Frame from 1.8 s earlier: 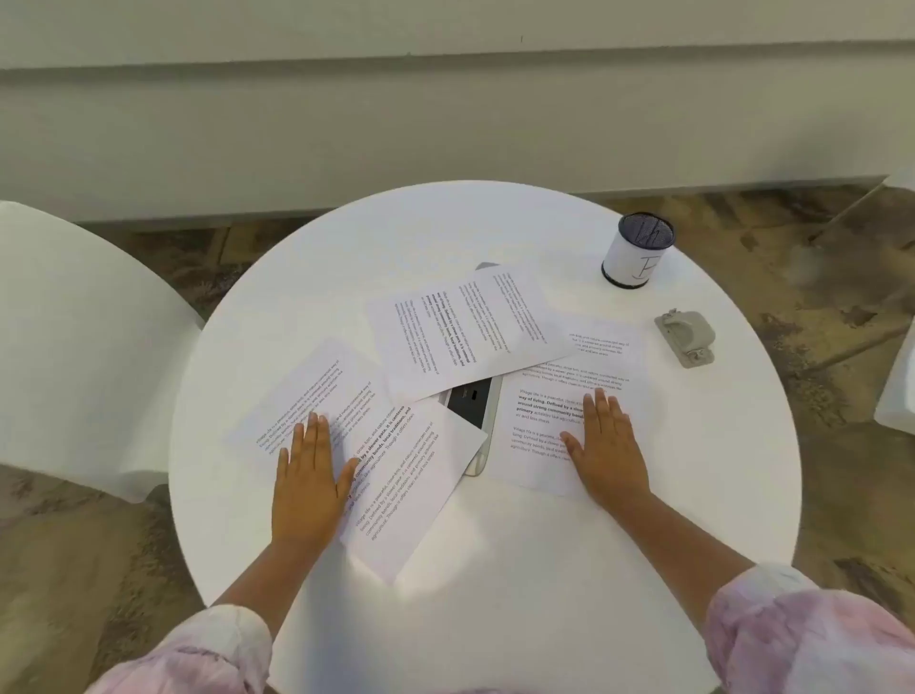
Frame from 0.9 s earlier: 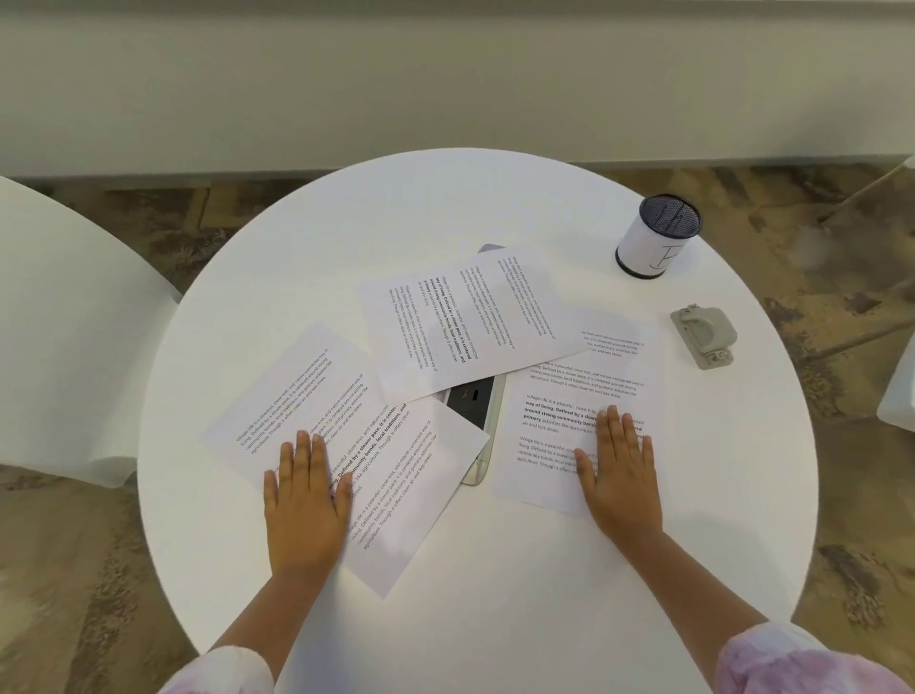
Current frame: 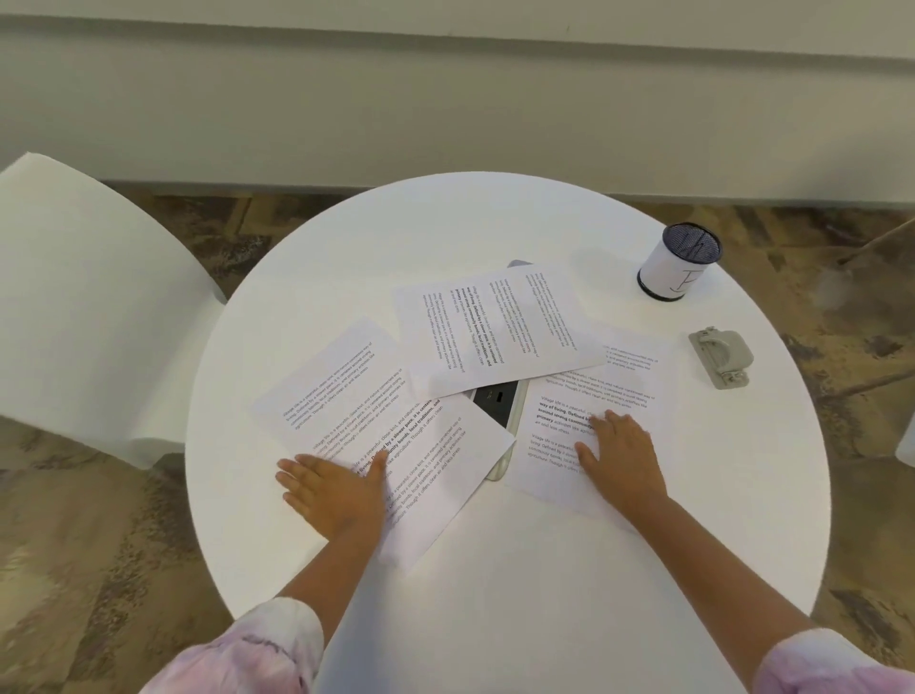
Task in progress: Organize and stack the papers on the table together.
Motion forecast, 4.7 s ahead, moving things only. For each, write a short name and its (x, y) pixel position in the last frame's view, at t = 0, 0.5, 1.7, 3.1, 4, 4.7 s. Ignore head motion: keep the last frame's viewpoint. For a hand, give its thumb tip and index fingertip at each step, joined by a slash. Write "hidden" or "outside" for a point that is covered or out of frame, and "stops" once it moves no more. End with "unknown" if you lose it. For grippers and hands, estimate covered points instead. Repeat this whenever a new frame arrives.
printed paper sheet: (383, 434) (398, 427) (415, 423) (362, 425) (363, 416) hidden
printed paper sheet: (495, 326) (495, 326) (507, 315) (455, 416) (454, 410) (488, 307)
left hand: (381, 452)/(294, 461) (385, 438)/(319, 425) (400, 428)/(353, 402) (395, 455)/(346, 425) (366, 447)/(342, 430) (416, 364)/(415, 348)
right hand: (582, 441)/(596, 413) (545, 388)/(542, 397) (553, 326)/(555, 333) (527, 379)/(531, 402) (533, 428)/(524, 414) (555, 383)/(563, 347)

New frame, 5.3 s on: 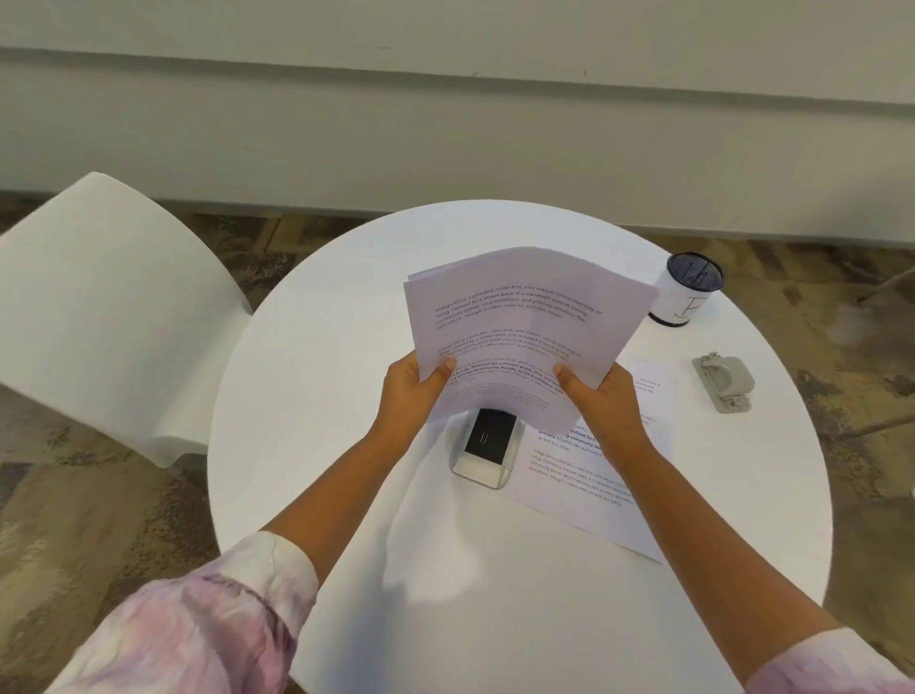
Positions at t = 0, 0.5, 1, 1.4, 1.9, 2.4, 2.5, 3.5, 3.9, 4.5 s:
printed paper sheet: (515, 336) (504, 337) (429, 380) (437, 405) (452, 429) hidden hidden hidden hidden hidden
printed paper sheet: (598, 446) (598, 446) (598, 446) (600, 430) (584, 335) (464, 408) (456, 424) (504, 326) (512, 341) (522, 346)
left hand: (451, 355)/(449, 335) (435, 364)/(436, 352) (386, 402)/(388, 394) (393, 422)/(396, 410) (403, 436)/(401, 422) (380, 425)/(394, 437) (386, 417)/(397, 439) (425, 343)/(431, 331) (452, 347)/(452, 334) (452, 355)/(464, 348)
right hand: (554, 364)/(564, 341) (559, 370)/(573, 350) (616, 463)/(682, 484) (619, 459)/(664, 466) (604, 360)/(630, 333) (500, 412)/(517, 378) (494, 426)/(509, 391) (574, 364)/(572, 352) (571, 361)/(574, 334) (594, 375)/(590, 362)

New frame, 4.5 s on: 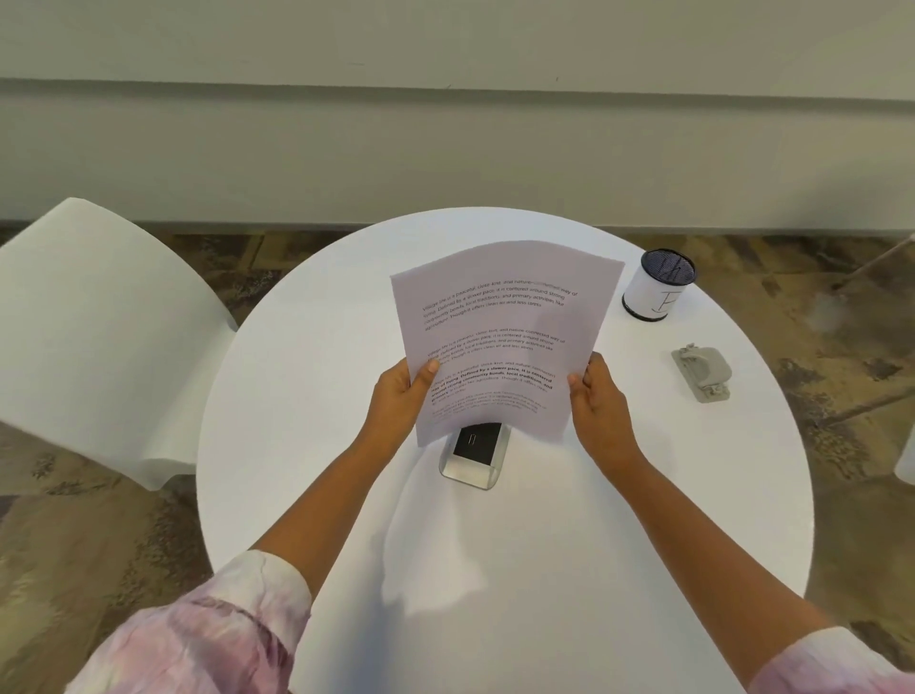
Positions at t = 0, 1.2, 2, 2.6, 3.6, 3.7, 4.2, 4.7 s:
printed paper sheet: (499, 345) (510, 386) (495, 365) (454, 384) (505, 343) (498, 336) (498, 335) (486, 336)
left hand: (434, 359)/(446, 351) (399, 382)/(416, 377) (409, 397)/(402, 376) (397, 389)/(400, 379) (415, 368)/(421, 373) (421, 353)/(427, 355) (432, 337)/(437, 322) (419, 333)/(433, 324)
right hand: (573, 371)/(570, 359) (601, 410)/(599, 393) (591, 388)/(588, 372) (575, 388)/(607, 361) (569, 391)/(555, 358) (573, 383)/(555, 350) (567, 363)/(560, 333) (561, 375)/(588, 342)

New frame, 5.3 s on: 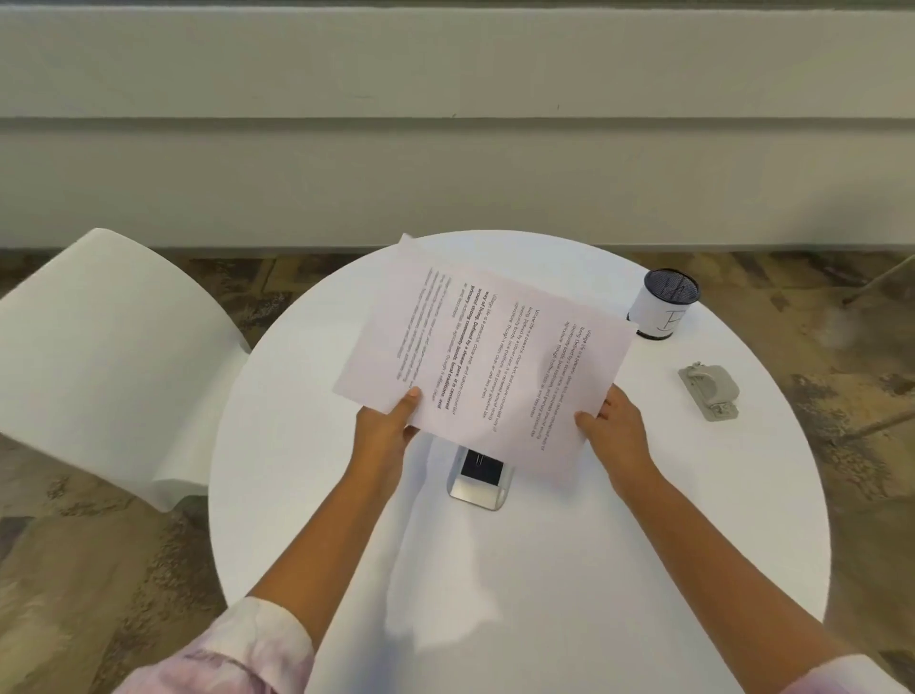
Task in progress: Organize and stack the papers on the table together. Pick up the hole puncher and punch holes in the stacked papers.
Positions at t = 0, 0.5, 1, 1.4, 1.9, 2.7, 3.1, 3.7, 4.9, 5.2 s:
printed paper sheet: (488, 359) (491, 372) (487, 389) (488, 379) (482, 396) (517, 443) (553, 458) (574, 473) (582, 450) (583, 456)
gray hole puncher: (709, 391) (709, 391) (709, 391) (709, 391) (709, 391) (709, 391) (709, 391) (709, 391) (667, 427) (665, 431)
left hand: (417, 391)/(405, 364) (406, 396)/(403, 379) (405, 410)/(404, 399) (409, 409)/(408, 395) (423, 424)/(421, 403) (413, 449)/(441, 450) (476, 476)/(489, 479) (507, 498)/(522, 491) (519, 486)/(523, 476) (522, 486)/(529, 476)
right hand: (578, 416)/(578, 384) (593, 406)/(584, 378) (588, 414)/(576, 399) (587, 411)/(577, 388) (579, 406)/(613, 400) (592, 436)/(586, 411) (621, 434)/(610, 413) (684, 424)/(673, 404) (667, 428)/(695, 436) (662, 433)/(694, 439)

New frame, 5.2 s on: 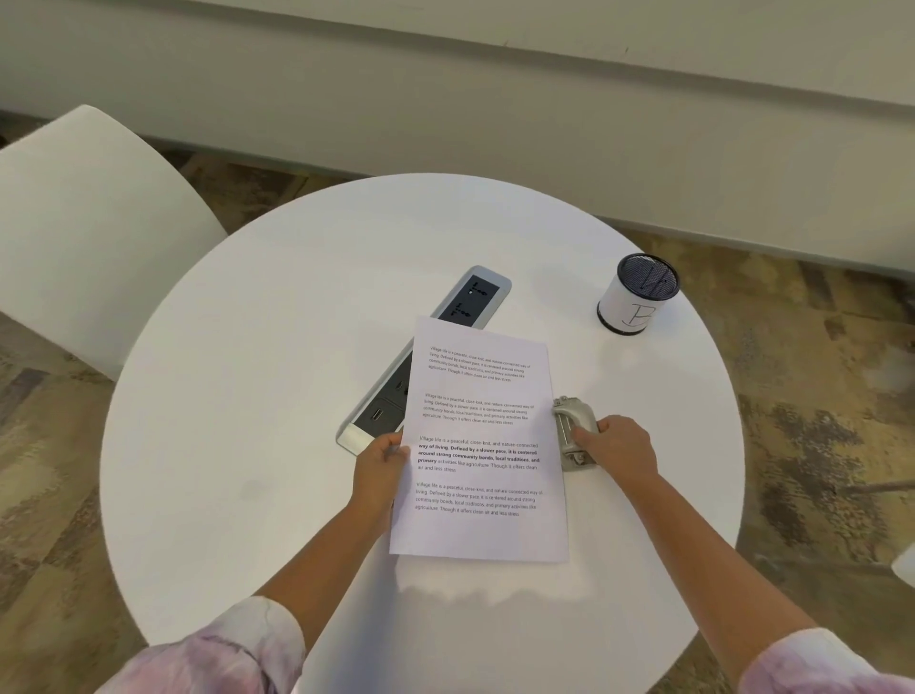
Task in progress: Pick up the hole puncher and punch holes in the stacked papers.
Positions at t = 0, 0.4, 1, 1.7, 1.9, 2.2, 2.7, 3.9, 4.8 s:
gray hole puncher: (576, 432) (570, 429) (565, 436) (561, 442) (560, 452) (560, 458) (560, 459) (562, 458) (562, 435)
left hand: (405, 451)/(414, 443) (418, 463)/(423, 453) (412, 446)/(423, 437) (421, 429)/(432, 446) (421, 424)/(431, 440) (421, 421)/(432, 439) (421, 426)/(436, 434) (417, 425)/(433, 430) (420, 430)/(432, 439)
right hand: (577, 434)/(603, 448) (567, 429)/(590, 446) (560, 438)/(584, 449) (540, 378)/(554, 367) (535, 380)/(556, 366) (531, 383)/(558, 364) (535, 383)/(556, 367) (536, 388)/(554, 369) (563, 430)/(570, 427)

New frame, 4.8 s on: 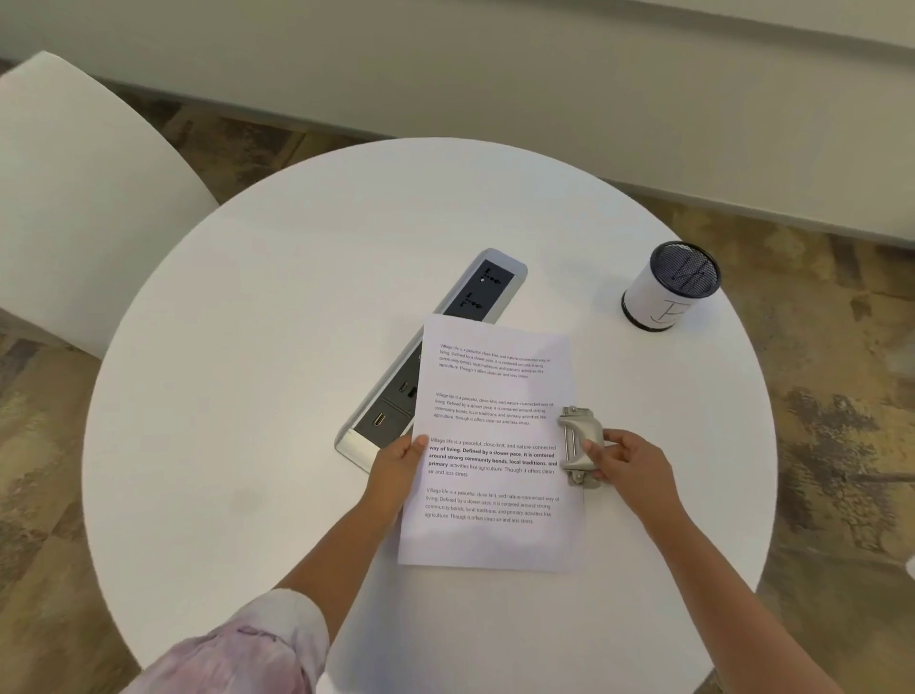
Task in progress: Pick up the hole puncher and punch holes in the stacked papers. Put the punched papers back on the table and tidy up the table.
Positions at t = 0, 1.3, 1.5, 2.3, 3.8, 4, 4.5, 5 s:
printed paper sheet: (493, 441) (461, 441) (461, 442) (459, 411) (427, 335) (410, 326) (355, 281) (339, 258)
gray hole puncher: (580, 445) (687, 388) (686, 388) (694, 387) stops
left hand: (426, 438)/(439, 447) (394, 440)/(409, 447) (394, 441)/(410, 447) (381, 412)/(399, 415) (325, 369)/(347, 361) (318, 374)/(333, 376) (266, 316)/(277, 320) (262, 276)/(263, 259)
right hand: (582, 441)/(589, 436) (714, 377)/(710, 371) (710, 375)/(708, 373) (533, 441)/(549, 415) (463, 429)/(473, 407) (465, 423)/(461, 413) (410, 366)/(414, 353) (389, 317)/(400, 297)

